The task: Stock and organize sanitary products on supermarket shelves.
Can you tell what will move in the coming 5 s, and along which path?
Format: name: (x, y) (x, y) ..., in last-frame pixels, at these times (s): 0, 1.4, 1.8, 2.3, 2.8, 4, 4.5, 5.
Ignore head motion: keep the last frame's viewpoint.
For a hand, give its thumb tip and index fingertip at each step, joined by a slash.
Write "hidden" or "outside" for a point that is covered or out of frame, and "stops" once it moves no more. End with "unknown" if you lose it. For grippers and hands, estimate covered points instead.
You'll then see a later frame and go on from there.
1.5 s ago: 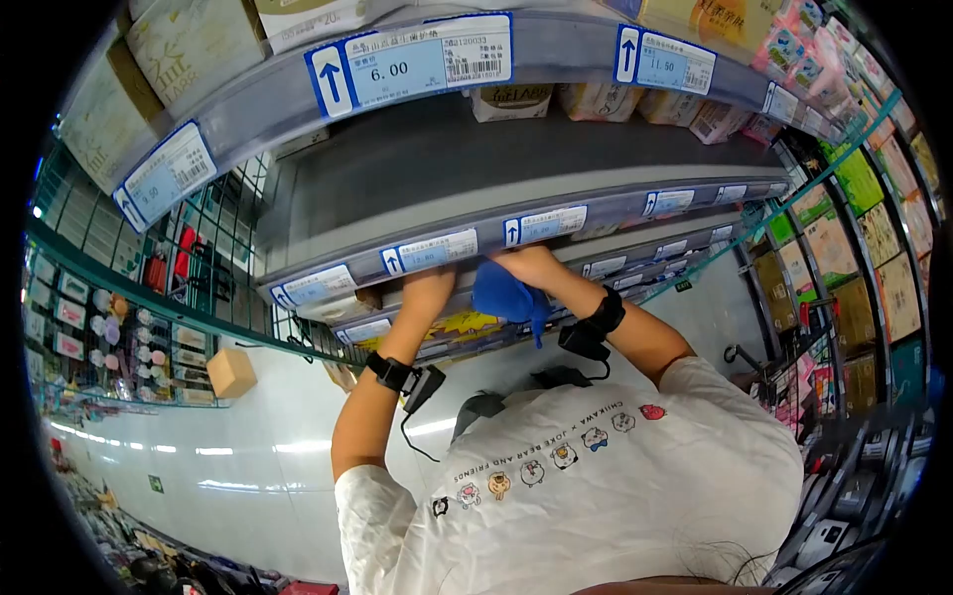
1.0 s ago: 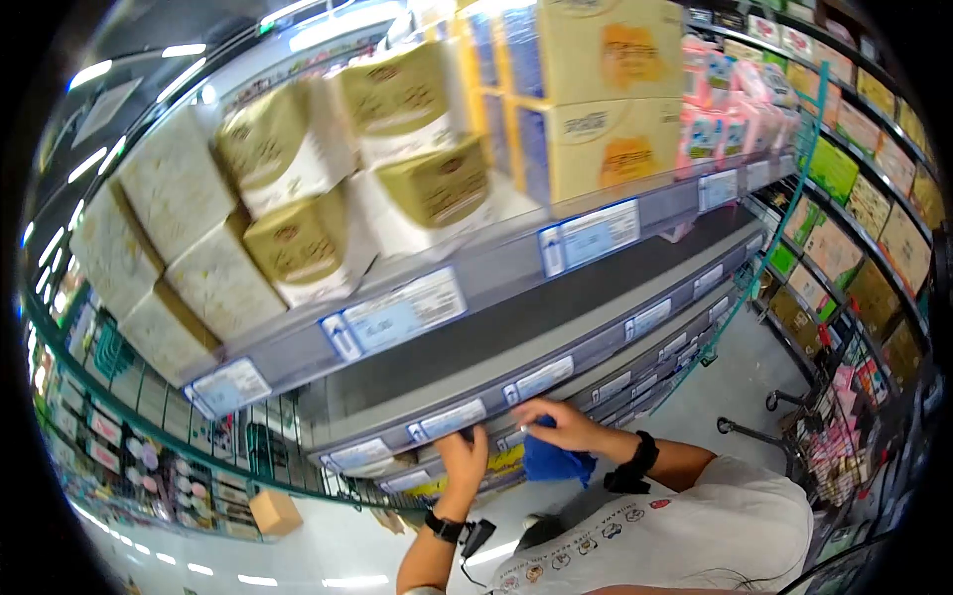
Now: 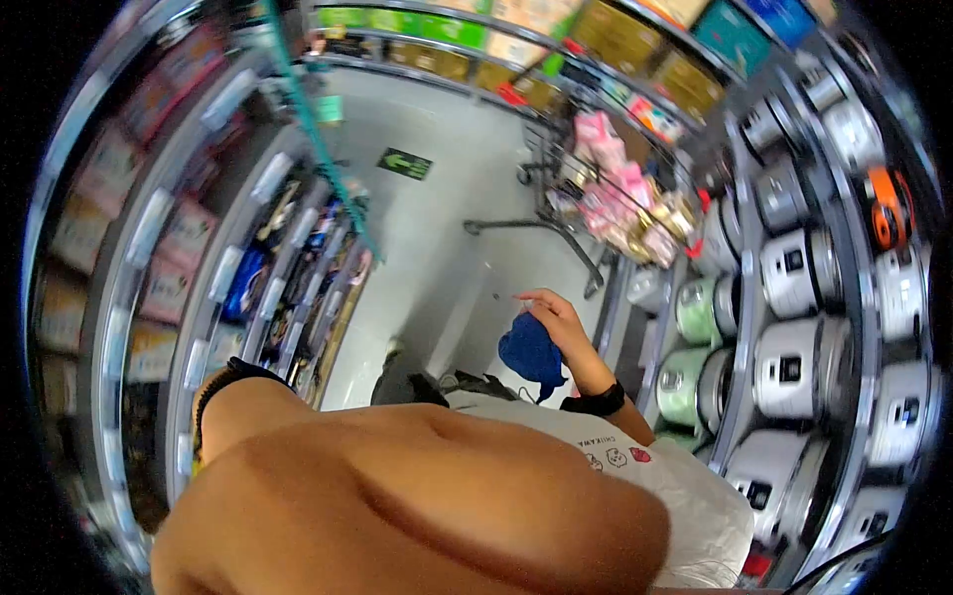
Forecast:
blue cloth: (530, 350) (669, 167) (624, 202) (620, 204) (620, 204) (582, 163) (560, 101) (554, 59)
pink sanitary pad pack: hidden (600, 198) (600, 198) (604, 191) (603, 194) (564, 89) (517, 73) (561, 93)
right hand: (531, 308)/(518, 300) (678, 158)/(665, 159) (629, 211)/(619, 190) (625, 213)/(620, 195) (625, 215)/(625, 199) (572, 139)/(554, 151) (560, 86)/(507, 73) (554, 64)/(534, 42)

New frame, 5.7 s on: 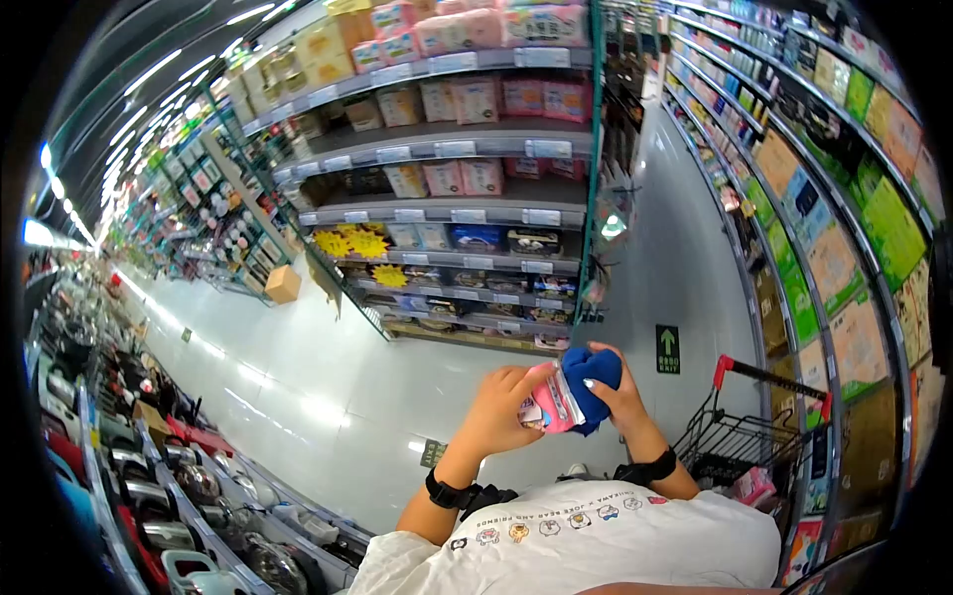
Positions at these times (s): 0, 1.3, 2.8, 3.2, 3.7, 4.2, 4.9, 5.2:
blue cloth: (591, 382) (584, 350) (568, 377) (568, 379) (551, 434) (556, 425) stops
pink sanitary pad pack: (549, 399) (515, 380) (490, 350) (496, 359) (504, 365) (504, 367) (499, 373) (476, 364)
left hand: (539, 429)/(551, 372) (520, 421)/(496, 350) (475, 388)/(483, 349) (493, 389)/(462, 332) (502, 386)/(458, 332) (504, 394)/(461, 333) (514, 417)/(465, 343) (484, 409)/(443, 344)
right hand: (589, 385)/(596, 348) (571, 355)/(583, 335) (583, 358)/(570, 341) (560, 378)/(567, 331) (531, 412)/(540, 357) (543, 403)/(548, 361) (557, 414)/(545, 362) (553, 408)/(547, 360)

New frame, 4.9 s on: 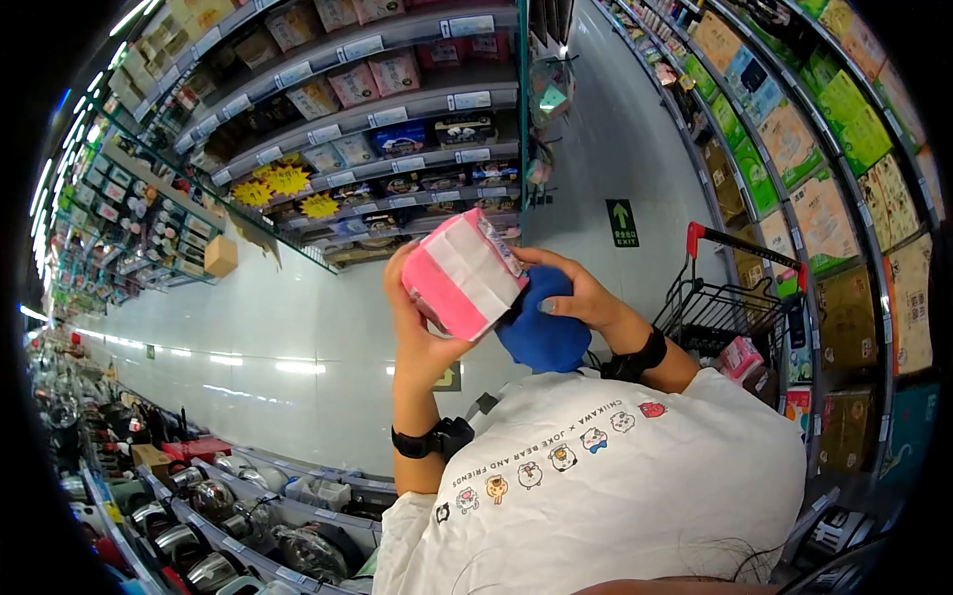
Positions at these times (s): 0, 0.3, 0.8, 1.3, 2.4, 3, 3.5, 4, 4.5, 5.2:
blue cloth: (543, 323) (535, 319) (550, 338) (551, 333) (539, 322) (575, 322) (629, 280) (511, 167) (463, 98) (482, 83)
pink sanitary pad pack: (463, 275) (432, 271) (470, 257) (453, 253) (485, 255) (520, 258) (586, 216) (495, 116) (464, 60) hidden
left hand: (492, 324)/(412, 249) (455, 324)/(387, 257) (459, 289)/(404, 239) (416, 272)/(415, 242) (459, 275)/(425, 249) (528, 274)/(482, 230) (591, 239)/(553, 178) (472, 141)/(461, 85) (445, 81)/(442, 51) (466, 66)/(463, 63)
right hand: (543, 309)/(512, 251) (533, 303)/(512, 248) (546, 322)/(502, 271) (545, 327)/(512, 238) (527, 309)/(521, 243) (547, 304)/(539, 246) (601, 259)/(588, 238) (498, 146)/(500, 132) (467, 80)/(482, 65) (479, 62)/(504, 46)

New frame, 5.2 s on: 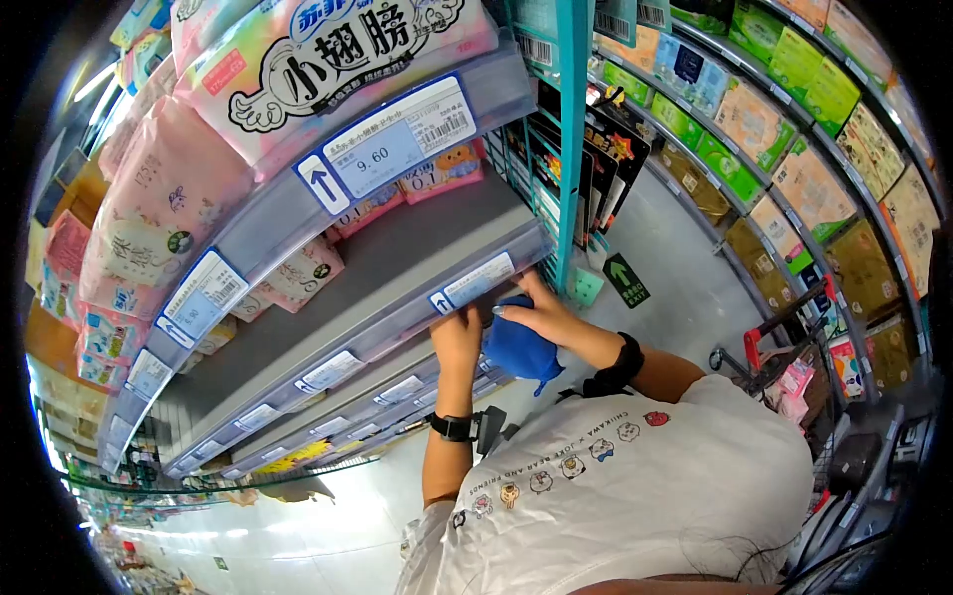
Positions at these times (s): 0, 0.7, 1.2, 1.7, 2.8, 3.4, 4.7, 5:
blue cloth: (520, 344) (500, 336) (492, 336) (495, 326) (489, 320) (505, 369) (739, 540) (758, 529)
left hand: (471, 304)/(460, 294) (453, 292)/(445, 281) (451, 295)/(442, 282) (455, 299)/(448, 285) (450, 289)/(438, 273) (458, 309)/(448, 294) (745, 505)/(743, 504) (778, 482)/(776, 482)
right hand: (501, 313)/(510, 255) (485, 296)/(478, 271) (481, 291)/(472, 274) (481, 280)/(479, 260) (470, 267)/(480, 242) (491, 339)/(482, 301) (757, 537)/(755, 534) (773, 532)/(770, 528)

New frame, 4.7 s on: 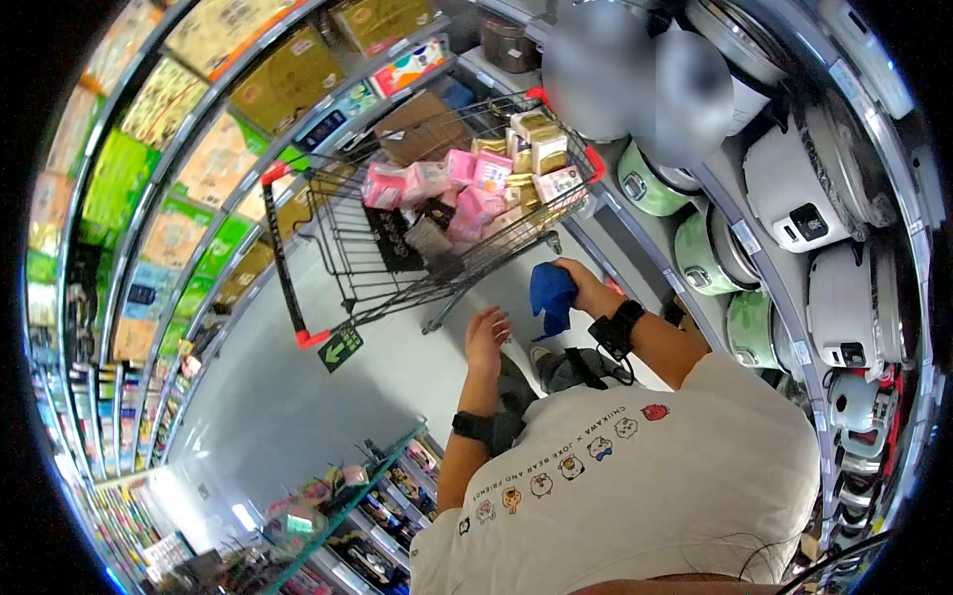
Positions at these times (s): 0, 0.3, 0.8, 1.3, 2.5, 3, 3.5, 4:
blue cloth: (551, 295) (547, 247) (529, 208) (546, 156) (547, 177) (510, 231) (497, 369) (441, 412)
gold and white sanitary pad pack: (505, 228) (505, 228) (505, 228) hidden (522, 159) (437, 194) (416, 388) (405, 447)
left hand: (491, 314)/(494, 308) (469, 250)/(473, 248) (457, 192)/(461, 190) (493, 144)/(502, 150) (529, 136)/(510, 126) (463, 220)/(448, 190) (440, 495)/(441, 487) (410, 523)/(372, 474)
right hand: (553, 260)/(545, 267) (555, 216)/(550, 221) (533, 175)/(542, 167) (543, 130)/(546, 141) (534, 149)/(532, 149) (496, 200)/(472, 192) (454, 354)/(414, 377) (411, 415)/(402, 420)

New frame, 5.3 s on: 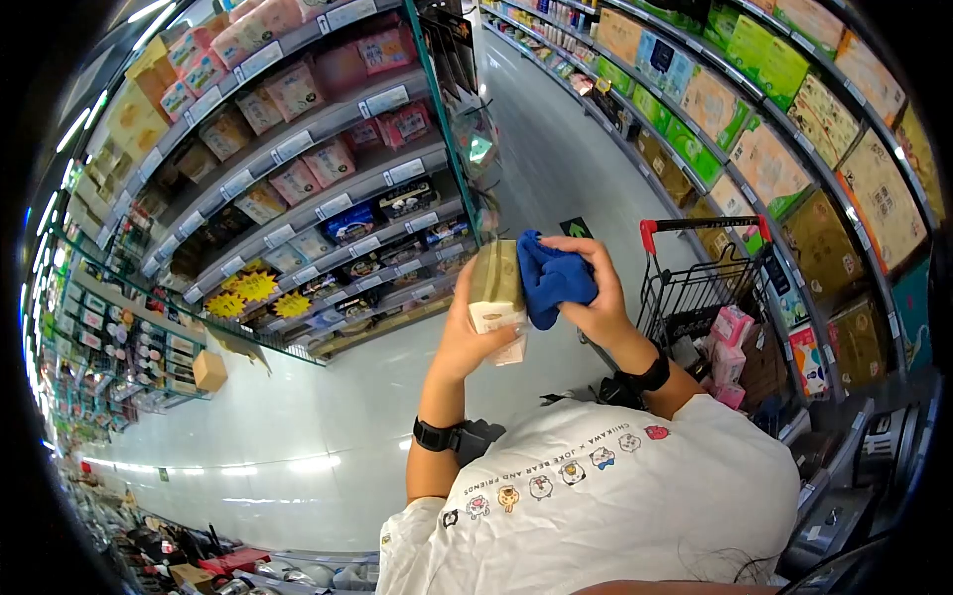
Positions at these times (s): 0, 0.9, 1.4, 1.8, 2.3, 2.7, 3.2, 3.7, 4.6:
blue cloth: (554, 278) (569, 247) (547, 306) (501, 340) (454, 269) (470, 273) (480, 272) (486, 271) (392, 398)
gold and white sanitary pad pack: (497, 297) (528, 320) (503, 303) (507, 284) (528, 277) (534, 273) (521, 275) (522, 279) (380, 350)
left hand: (518, 329)/(485, 259) (526, 363)/(532, 276) (455, 302)/(493, 280) (474, 282)/(490, 265) (483, 281)/(469, 256) (499, 290)/(494, 263) (492, 281)/(504, 269) (500, 290)/(519, 270) (357, 373)/(372, 356)
right hand: (564, 297)/(560, 248) (590, 254)/(592, 209) (531, 300)/(528, 247) (538, 281)/(528, 256) (549, 268)/(547, 228) (551, 266)/(555, 223) (537, 314)/(550, 219) (539, 323)/(545, 225) (390, 356)/(388, 332)

